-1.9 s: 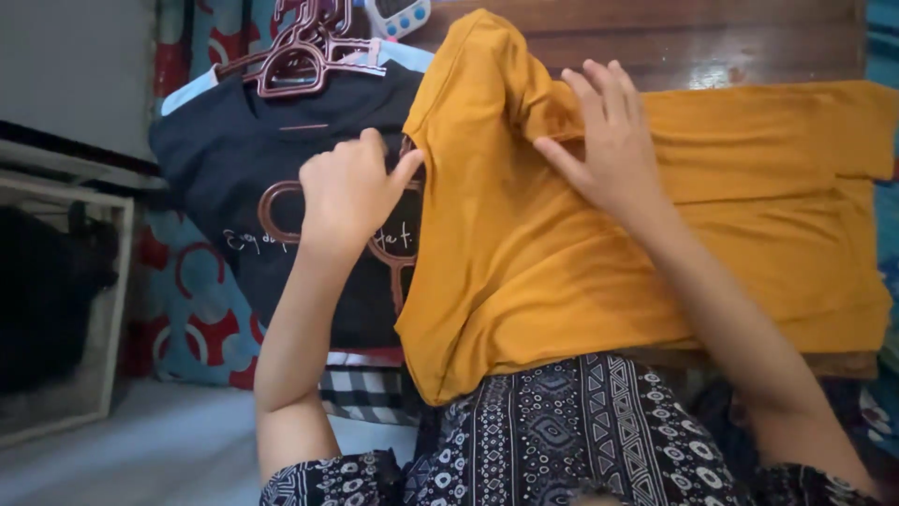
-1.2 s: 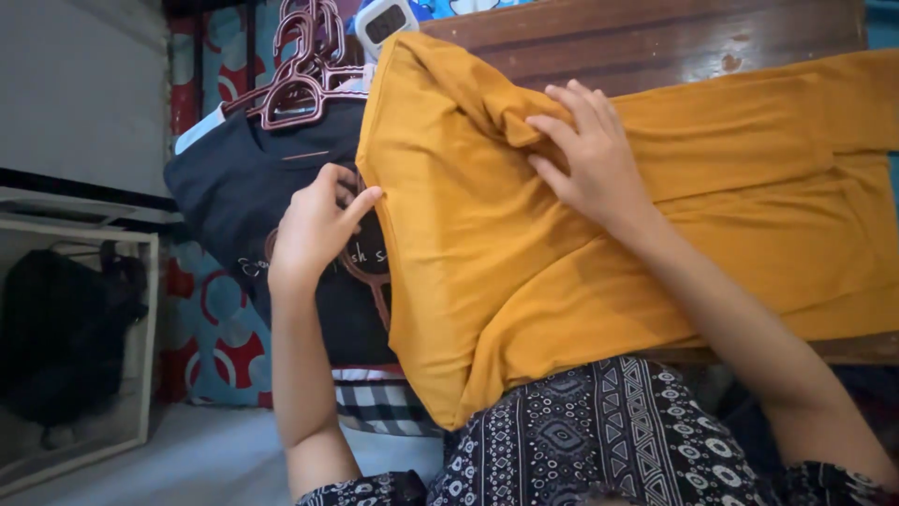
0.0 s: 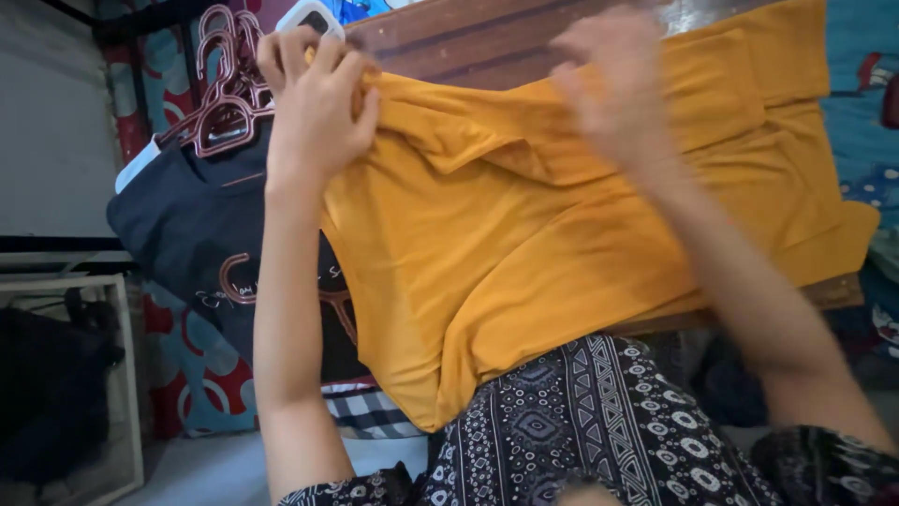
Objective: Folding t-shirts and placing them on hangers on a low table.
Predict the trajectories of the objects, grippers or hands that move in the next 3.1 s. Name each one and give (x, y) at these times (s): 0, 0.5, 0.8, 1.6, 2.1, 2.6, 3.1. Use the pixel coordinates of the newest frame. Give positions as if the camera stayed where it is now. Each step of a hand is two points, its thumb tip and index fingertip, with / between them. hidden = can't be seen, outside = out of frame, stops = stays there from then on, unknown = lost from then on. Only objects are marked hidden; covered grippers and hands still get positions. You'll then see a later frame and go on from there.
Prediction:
left hand: (373, 91)/(370, 75) (429, 150)/(426, 133) (415, 160)/(411, 152) (451, 176)/(386, 86) (415, 131)/(342, 39) (370, 60)/(311, 60) (353, 90)/(300, 61)
right hand: (564, 80)/(565, 55) (732, 74)/(765, 50) (732, 68)/(756, 55) (765, 69)/(791, 37) (753, 58)/(775, 23) (668, 77)/(695, 27) (661, 74)/(696, 23)

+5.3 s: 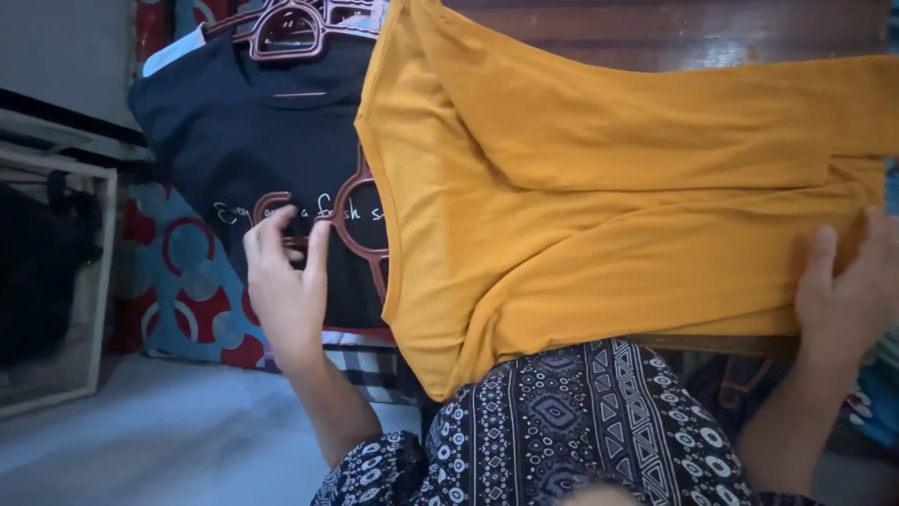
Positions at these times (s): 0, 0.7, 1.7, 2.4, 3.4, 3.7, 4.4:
mustard yellow long-sleeve shirt: (611, 204) (610, 210) (633, 204) (629, 193) (594, 205) (595, 201) (589, 200)
left hand: (315, 224)/(287, 217) (368, 323)/(365, 288) (368, 288)/(363, 277) (368, 229)/(328, 183) (513, 137)/(485, 39) (512, 141)/(487, 40) (517, 142)/(498, 35)
right hand: (824, 231)/(872, 217) (656, 194)/(683, 143) (375, 261)/(373, 228) (378, 157)/(370, 84) (730, 100)/(778, 49) (538, 155)/(556, 94) outside

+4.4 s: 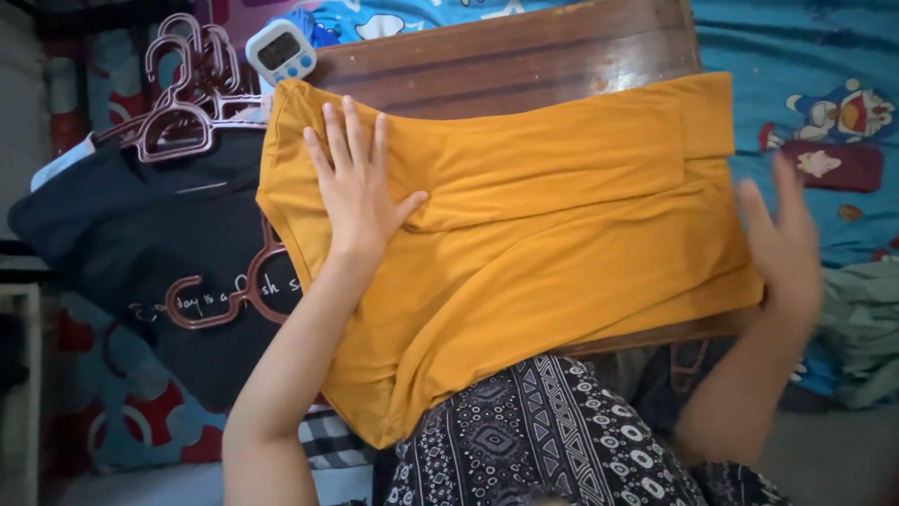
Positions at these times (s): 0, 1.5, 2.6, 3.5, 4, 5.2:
left hand: (423, 196)/(380, 109) (587, 324)/(590, 230) (578, 329)/(577, 225) (581, 328)/(582, 228) (585, 325)/(585, 219) (669, 105)/(670, 97)
right hand: (745, 186)/(774, 158) (624, 243)/(643, 193) (521, 263)/(518, 220) (536, 245)/(536, 210) (539, 244)/(539, 205) (770, 257)/(773, 257)

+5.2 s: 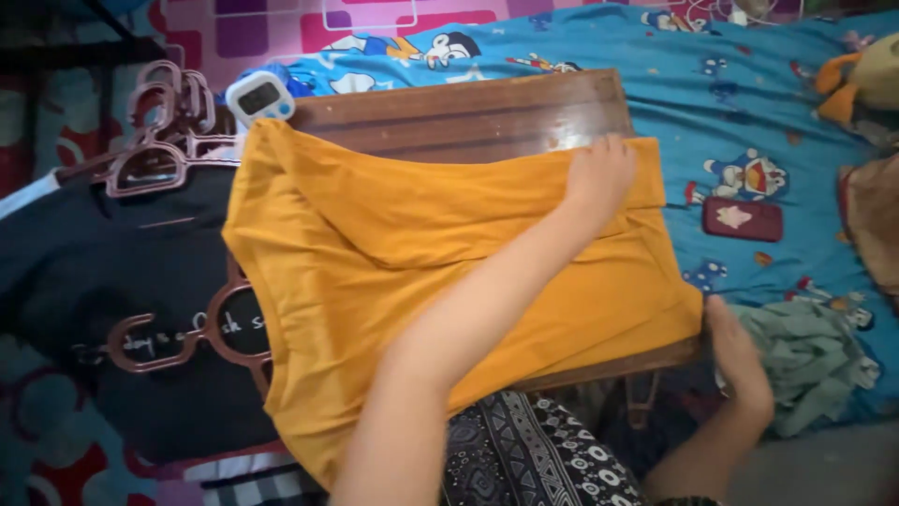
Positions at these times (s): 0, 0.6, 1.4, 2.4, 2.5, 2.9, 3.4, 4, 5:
mustard yellow long-sleeve shirt: (464, 274) (486, 276) (394, 316) (502, 243) (504, 242) (506, 257) (520, 251) (510, 241) (503, 249)
brown plastic hanger: (246, 320) (246, 320) (251, 340) (503, 122) (513, 123) (518, 142) (520, 141) (518, 130) (493, 138)
left hand: (620, 164)/(620, 157) (642, 138)/(672, 117) (242, 324)/(225, 301) (425, 130)/(427, 129) (411, 184)/(391, 187) (405, 211)/(367, 192) (419, 149)/(420, 123) (425, 130)/(433, 112) (394, 176)/(385, 176)
right hand: (712, 302)/(715, 302) (665, 323)/(701, 317) (458, 220)/(462, 168) (617, 270)/(635, 259) (598, 254)/(607, 245) (592, 224)/(606, 232) (634, 227)/(631, 185) (636, 210)/(663, 171) (417, 142)/(424, 147)

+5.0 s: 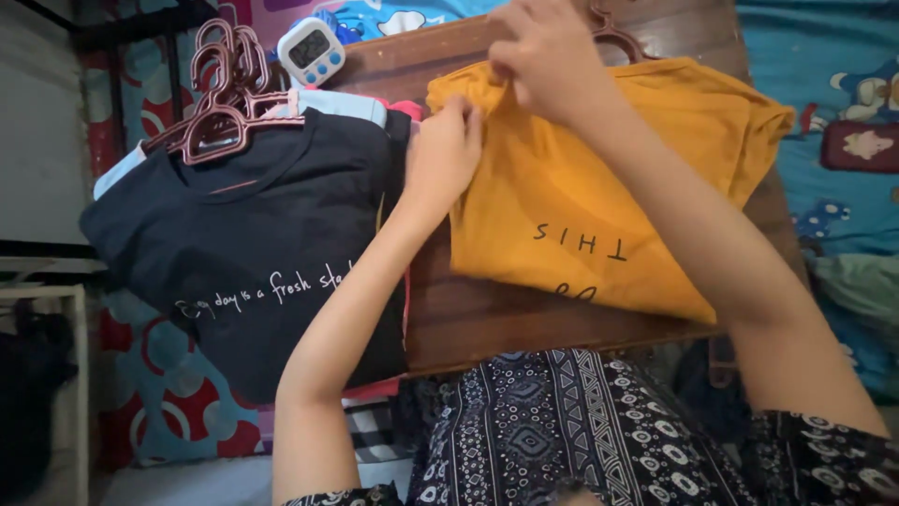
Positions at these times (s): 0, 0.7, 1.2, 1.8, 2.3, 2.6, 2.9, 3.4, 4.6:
mustard yellow long-sleeve shirt: (601, 190) (606, 189) (602, 189) (604, 185) (605, 187) (606, 186) (597, 184) (615, 185) (613, 153)
left hand: (475, 114)/(464, 116) (493, 265)/(457, 226) (488, 269)/(469, 246) (529, 106)/(483, 78) (489, 119)/(477, 115) (478, 123)/(463, 106) (523, 125)/(507, 78) (551, 154)/(524, 97) (547, 87)/(522, 48)
right hand: (504, 72)/(513, 76) (514, 95)/(500, 86) (562, 89)/(489, 54) (538, 67)/(514, 50) (509, 78)/(490, 76) (490, 78)/(479, 56) (554, 99)/(561, 49) (666, 120)/(713, 70) (596, 54)/(617, 6)

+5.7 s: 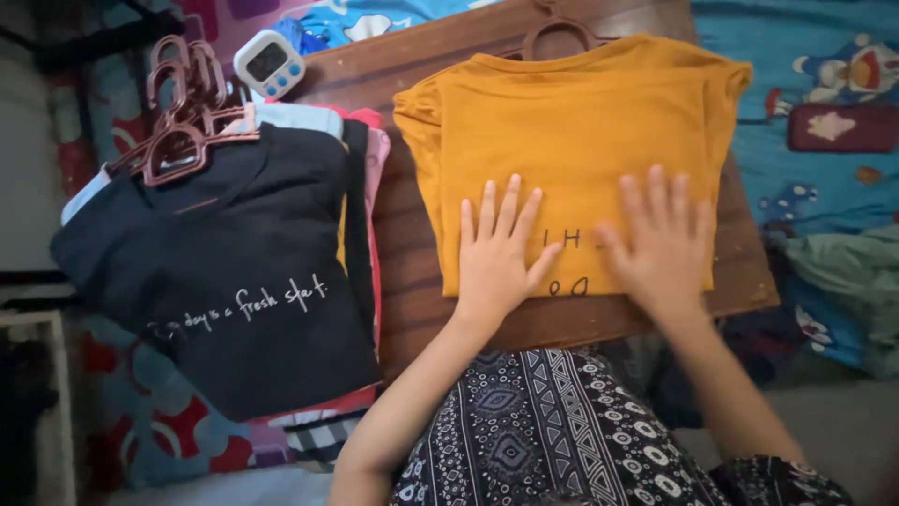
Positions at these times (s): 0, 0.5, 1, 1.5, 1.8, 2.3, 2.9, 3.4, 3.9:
mustard yellow long-sleeve shirt: (576, 169) (547, 186) (555, 173) (556, 177) (567, 177) (569, 168) (558, 215) (560, 206) (571, 207)
brown plastic hanger: (559, 45) (559, 45) (533, 65) (541, 61) (558, 56) (569, 47) (525, 93) (526, 82) (526, 82)
left hand: (557, 244)/(535, 189) (441, 128)/(406, 133) (442, 117)/(434, 107) (452, 93)/(429, 91) (445, 96)/(420, 85) (522, 136)/(484, 81) (464, 251)/(458, 234) (407, 166)/(387, 139) (401, 170)/(380, 136)
right hand: (599, 230)/(627, 179) (657, 101)/(677, 112) (687, 98)/(700, 72) (688, 100)/(707, 72) (700, 100)/(736, 68) (602, 137)/(620, 89) (472, 193)/(450, 147) (447, 142)/(433, 139) (422, 155)/(406, 130)

